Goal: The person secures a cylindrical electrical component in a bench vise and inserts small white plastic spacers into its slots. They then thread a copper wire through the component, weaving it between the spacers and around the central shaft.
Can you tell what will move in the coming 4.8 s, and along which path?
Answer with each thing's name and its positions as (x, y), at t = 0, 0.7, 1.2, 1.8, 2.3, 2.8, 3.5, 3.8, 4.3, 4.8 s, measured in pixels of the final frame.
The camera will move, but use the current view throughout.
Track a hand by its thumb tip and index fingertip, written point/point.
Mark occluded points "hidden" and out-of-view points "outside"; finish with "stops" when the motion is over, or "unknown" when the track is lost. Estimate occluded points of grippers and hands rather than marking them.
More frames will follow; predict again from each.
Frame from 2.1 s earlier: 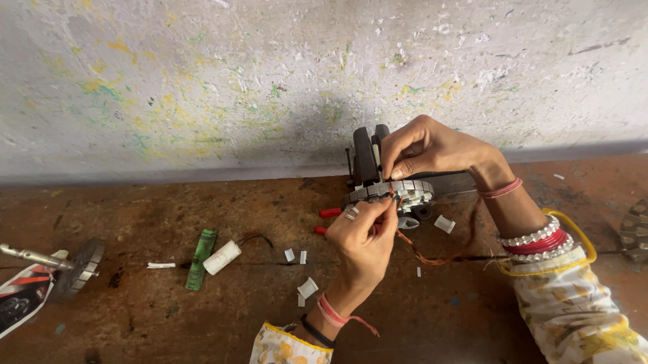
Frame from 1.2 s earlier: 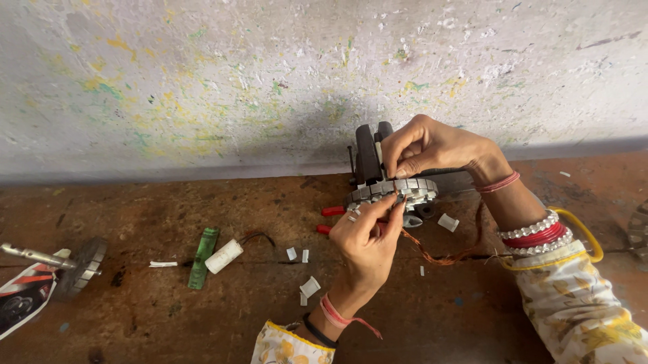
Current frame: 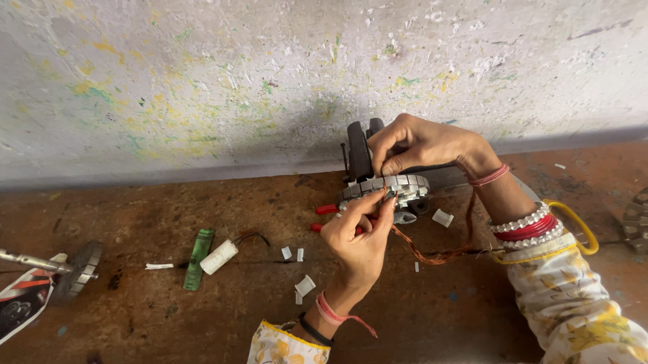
copper wire bundle: (470, 229) (467, 222) (462, 223) (465, 224) (462, 221) (461, 221) (464, 213) (469, 212) (474, 216) (474, 211)
left hand: (391, 201)/(381, 190) (391, 201)/(384, 197) (387, 198)/(383, 197) (389, 199)/(383, 192) (389, 200)/(379, 198) (388, 200)/(381, 199) (397, 207)/(389, 196) (392, 204)/(387, 197) (389, 201)/(356, 152) (397, 203)/(388, 135)
right hand: (384, 178)/(378, 178) (385, 177)/(381, 175) (386, 177)/(381, 175) (381, 174)/(381, 172) (383, 174)/(376, 170) (383, 176)/(377, 174) (388, 162)/(381, 161) (390, 160)/(383, 158) (392, 155)/(383, 153) (392, 157)/(386, 152)

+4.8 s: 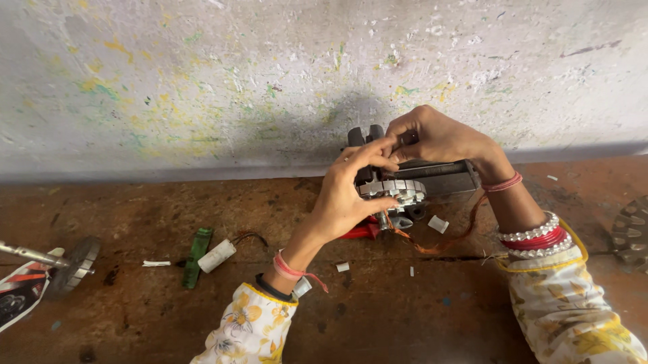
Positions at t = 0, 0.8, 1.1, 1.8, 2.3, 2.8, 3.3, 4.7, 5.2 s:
copper wire bundle: (473, 216) (459, 205) (459, 204) (463, 196) stops
left hand: (399, 206)/(393, 139) (395, 205)/(394, 166) (395, 203)/(395, 174) (366, 166)/(365, 134) (388, 173)/(387, 171) (381, 162)/(385, 156) (383, 160)/(384, 157) stops
right hand: (395, 161)/(389, 156) (389, 151)/(384, 150) (388, 146)/(382, 146) (395, 142)/(386, 135) (393, 141)/(384, 135) (394, 140)/(385, 136) (396, 146)/(386, 140) (390, 152)/(384, 146) (403, 140)/(402, 127)

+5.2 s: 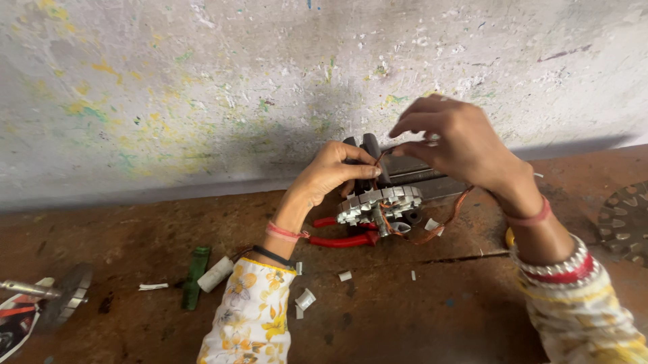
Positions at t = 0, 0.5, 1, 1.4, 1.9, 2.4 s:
copper wire bundle: (461, 199) (474, 154) (473, 151) (471, 161) (497, 189) (417, 255)
left hand: (375, 172)/(378, 170) (379, 170)/(381, 172) (383, 172)/(384, 170) (383, 174)/(387, 169) (387, 174)/(394, 165) (392, 180)/(402, 175)
right hand: (399, 148)/(397, 135) (379, 228)/(394, 219) (383, 234)/(385, 233) (390, 236)/(398, 231) (406, 179)/(410, 155) (418, 196)/(421, 198)

